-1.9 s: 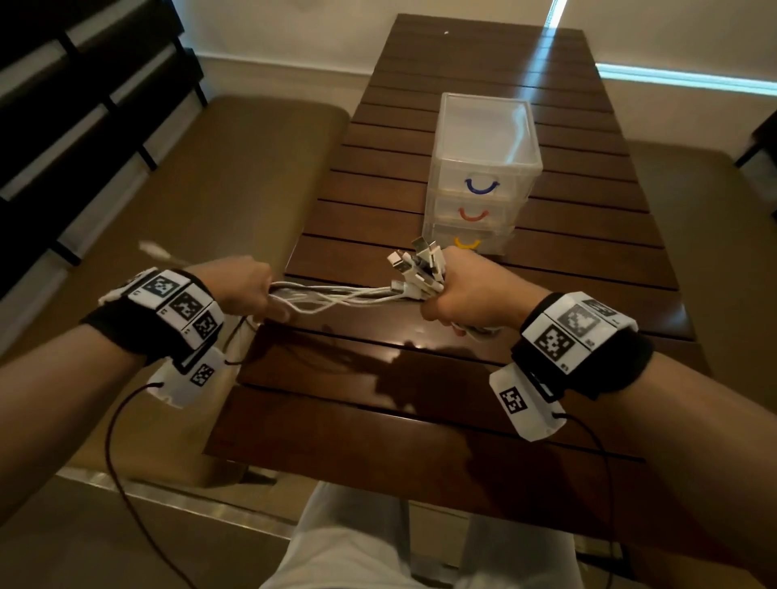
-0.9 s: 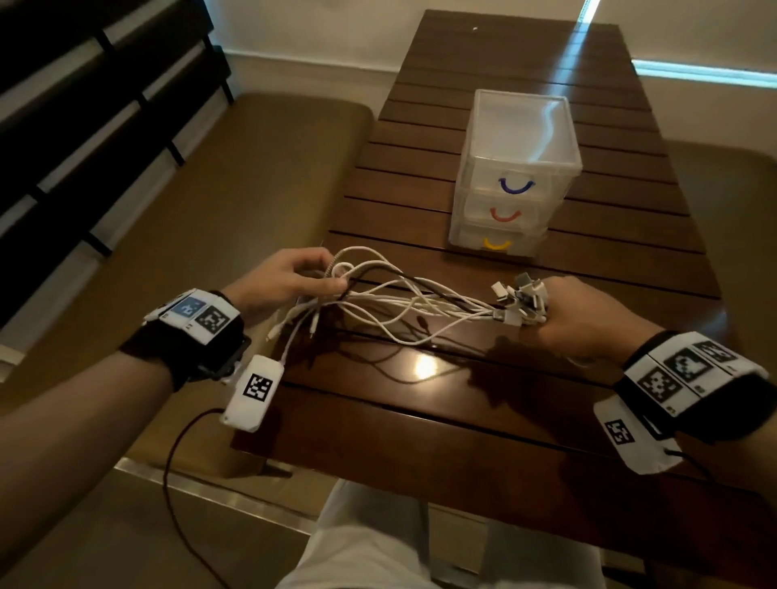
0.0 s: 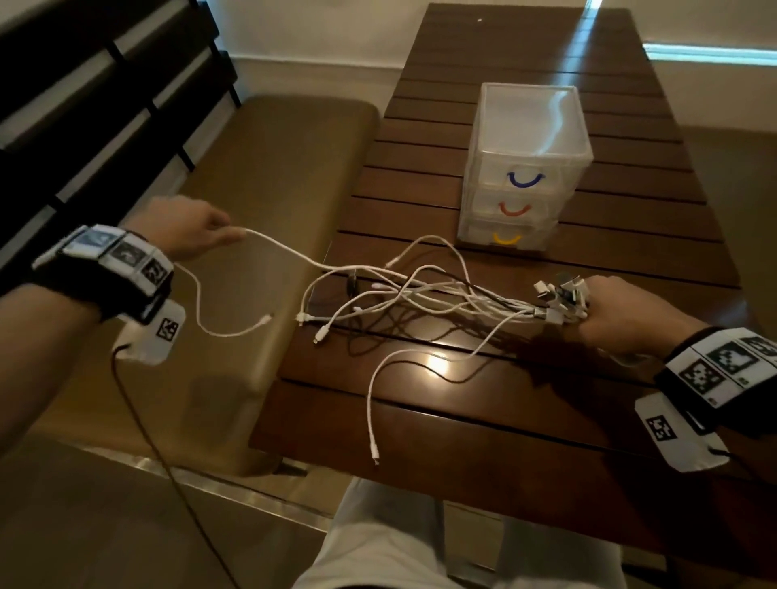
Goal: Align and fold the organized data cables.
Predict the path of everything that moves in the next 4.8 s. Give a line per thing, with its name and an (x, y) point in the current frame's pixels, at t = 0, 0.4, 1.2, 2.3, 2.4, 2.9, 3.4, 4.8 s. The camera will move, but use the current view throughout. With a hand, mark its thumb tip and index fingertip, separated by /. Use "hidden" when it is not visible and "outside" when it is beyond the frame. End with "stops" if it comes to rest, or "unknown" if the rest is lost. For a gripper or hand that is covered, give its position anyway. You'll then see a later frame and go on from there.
bundle of white data cables: (437, 298) (468, 298) (427, 286) (488, 297) (504, 291) (535, 281) (516, 287) (503, 300)
left hand: (250, 231)/(231, 237) (449, 316)/(461, 234) (339, 303)/(317, 305) (456, 322)/(457, 250) (487, 324)/(479, 308) (490, 234)/(498, 264) (482, 236)/(510, 258) (436, 348)/(456, 302)
right hand: (537, 327)/(559, 328) (494, 330)/(510, 325) (510, 303)/(520, 299) (505, 325)/(515, 321) (510, 322)/(515, 315) (497, 288)/(493, 284) (480, 290)/(468, 262) (481, 289)/(470, 262)

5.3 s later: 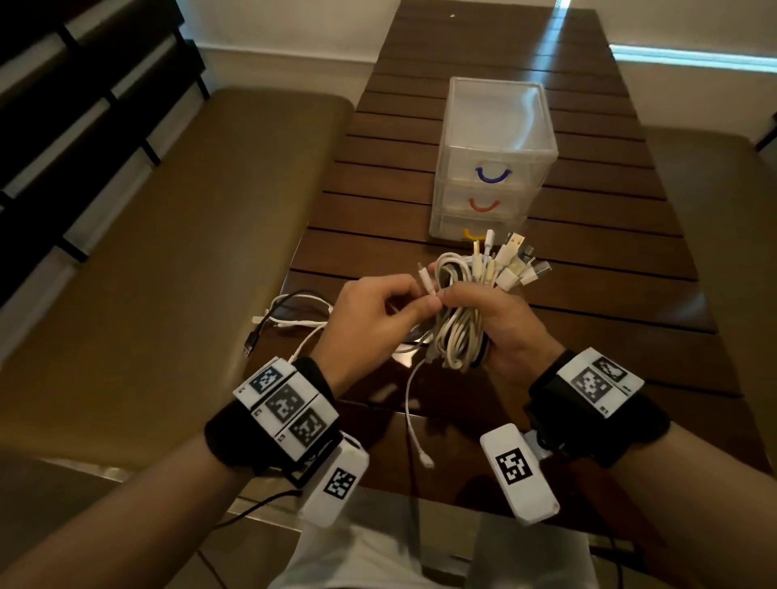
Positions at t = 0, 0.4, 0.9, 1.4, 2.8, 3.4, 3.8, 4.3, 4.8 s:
bundle of white data cables: (465, 301) (470, 305) (469, 297) (448, 287) (544, 293) (558, 295) (527, 285) (501, 303) (504, 302)
left hand: (439, 297)/(435, 307) (451, 295)/(405, 303) (446, 304)/(422, 270) (445, 362)/(437, 307) (449, 335)/(463, 273) (470, 350)/(428, 355) (495, 319)/(487, 313) (480, 341)/(440, 313) (442, 316)/(404, 307)
right hand: (437, 294)/(422, 275) (441, 291)/(428, 288) (434, 282)/(430, 284) (406, 272)/(406, 270) (500, 290)/(516, 296) (511, 289)/(526, 283) (486, 306)/(470, 272) (469, 327)/(471, 313) (470, 322)/(465, 299)

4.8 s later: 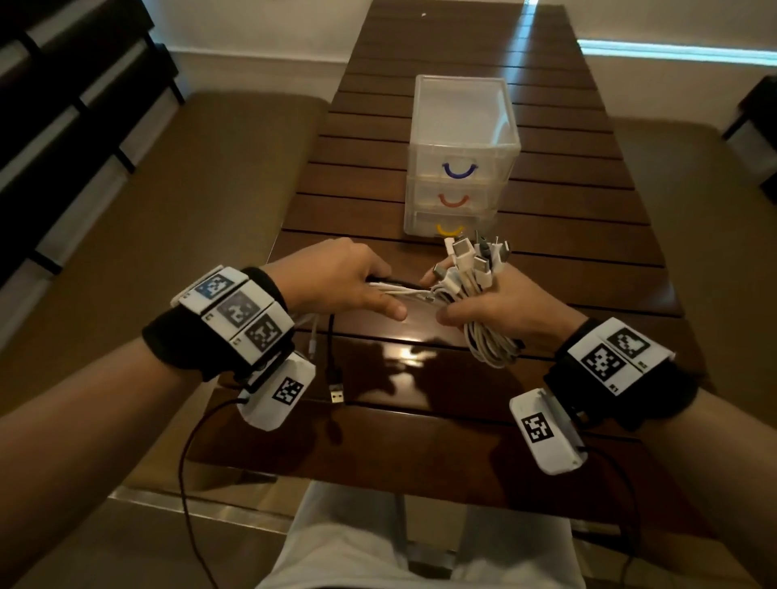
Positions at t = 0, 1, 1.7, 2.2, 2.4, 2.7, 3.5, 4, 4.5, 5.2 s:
bundle of white data cables: (471, 295) (466, 279) (469, 266) (469, 283) (465, 277) (466, 272) (472, 262) (458, 278) (464, 297) (432, 314)
left hand: (410, 312)/(374, 305) (450, 276)/(432, 250) (478, 312)/(433, 205) (469, 314)/(442, 225) (464, 304)/(431, 220) (457, 303)/(451, 257) (454, 279)/(392, 212) (448, 337)/(428, 355) (391, 319)/(400, 350) (388, 282)/(394, 270)
right hand: (439, 316)/(434, 294) (436, 276)/(426, 256) (427, 260)/(443, 224) (437, 271)/(438, 254) (431, 266)/(437, 249) (434, 265)/(439, 247) (432, 250)/(444, 248) (428, 268)/(436, 262) (434, 311)/(424, 270) (403, 320)/(398, 283)

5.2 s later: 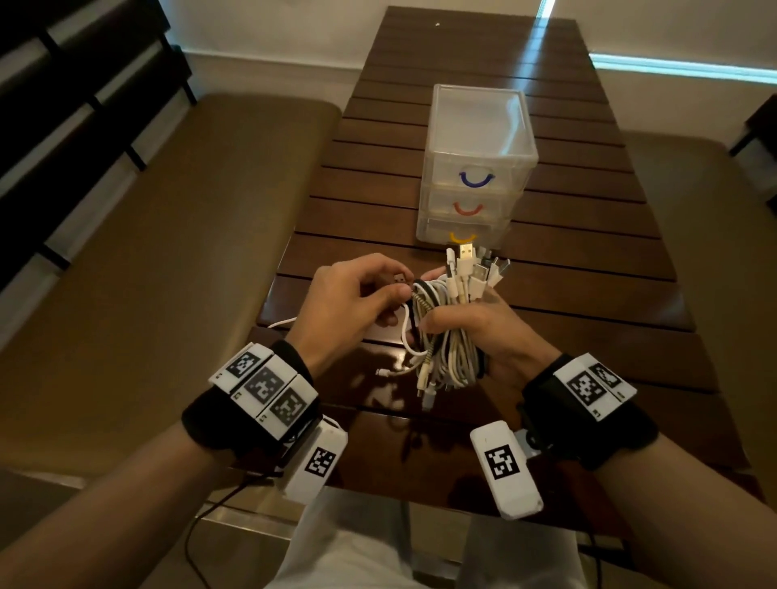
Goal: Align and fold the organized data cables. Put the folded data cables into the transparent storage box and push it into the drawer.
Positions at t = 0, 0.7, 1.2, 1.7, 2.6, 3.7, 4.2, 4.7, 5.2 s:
bundle of white data cables: (449, 322) (426, 334) (452, 265) (441, 305) (457, 297) (420, 253) (465, 155) (474, 170) (476, 176)
clear drawer with yellow handle: (463, 233) (463, 233) (463, 233) (463, 233) (463, 233) (463, 233) (463, 233) (472, 227) (470, 263)
left hand: (406, 289)/(412, 276) (390, 299)/(376, 272) (248, 303)/(242, 330) (376, 237)/(384, 259) (436, 241)/(407, 233) (442, 271)/(439, 255) (471, 183)/(456, 142) (469, 197)/(455, 167) (469, 204)/(456, 171)
right hand: (420, 327)/(416, 290) (399, 341)/(375, 281) (419, 263)/(423, 241) (408, 317)/(405, 246) (420, 295)/(438, 230) (412, 279)/(404, 261) (443, 277)/(460, 236) (443, 278)/(461, 245) (437, 328)/(451, 294)

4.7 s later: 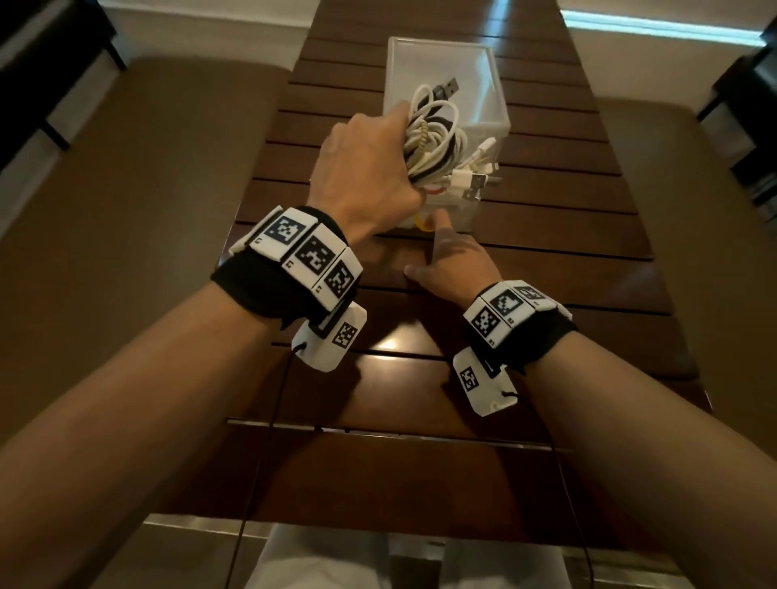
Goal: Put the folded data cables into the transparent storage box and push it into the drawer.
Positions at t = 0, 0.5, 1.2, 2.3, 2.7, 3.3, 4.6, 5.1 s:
bundle of white data cables: (435, 143) (437, 151) (476, 174) (426, 302) (438, 283) (434, 282) (448, 284) (453, 288)
clear drawer with yellow handle: (431, 219) (429, 267) (451, 323) (466, 409) stops
clear plastic drawer cabinet: (447, 125) (451, 135) (470, 175) (472, 197) stops
left hand: (430, 177)/(413, 141) (430, 186)/(413, 145) (463, 220)/(445, 181) (455, 324)/(434, 319) (464, 297)/(435, 307) (433, 290)/(413, 297) (432, 298)/(423, 295) (451, 299)/(433, 258)
right hand: (408, 269)/(427, 230) (402, 329)/(416, 288) (413, 338)/(425, 301) (460, 304)/(450, 302) (451, 291)/(466, 259) (447, 290)/(441, 256) (460, 292)/(461, 299) (453, 294)/(456, 288)

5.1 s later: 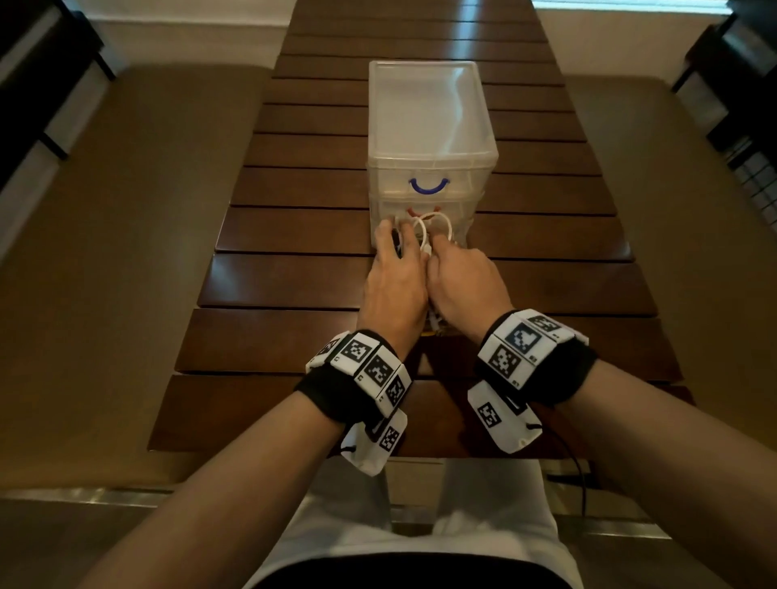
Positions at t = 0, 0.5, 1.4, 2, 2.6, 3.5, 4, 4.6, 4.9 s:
bundle of white data cables: (427, 245) (429, 277) (421, 272) (422, 262) (421, 260) (414, 237) (415, 267) (416, 262) (404, 265)
clear drawer with yellow handle: (432, 318) (432, 318) (432, 318) (432, 318) (432, 318) (432, 318) (432, 318) (432, 318) (408, 277)
left hand: (425, 254)/(408, 221) (420, 271)/(411, 253) (412, 247)/(404, 259) (403, 239)/(400, 242) (411, 242)/(397, 251) (411, 256)/(405, 256) (413, 282)/(407, 238) (412, 266)/(403, 226) (373, 261)/(382, 234)
right hand: (427, 250)/(431, 247) (425, 251)/(423, 252) (421, 253)/(423, 251) (406, 275)/(423, 228) (407, 284)/(440, 223) (397, 303)/(395, 234) (399, 312)/(403, 224) (402, 305)/(414, 230) (412, 312)/(410, 247)

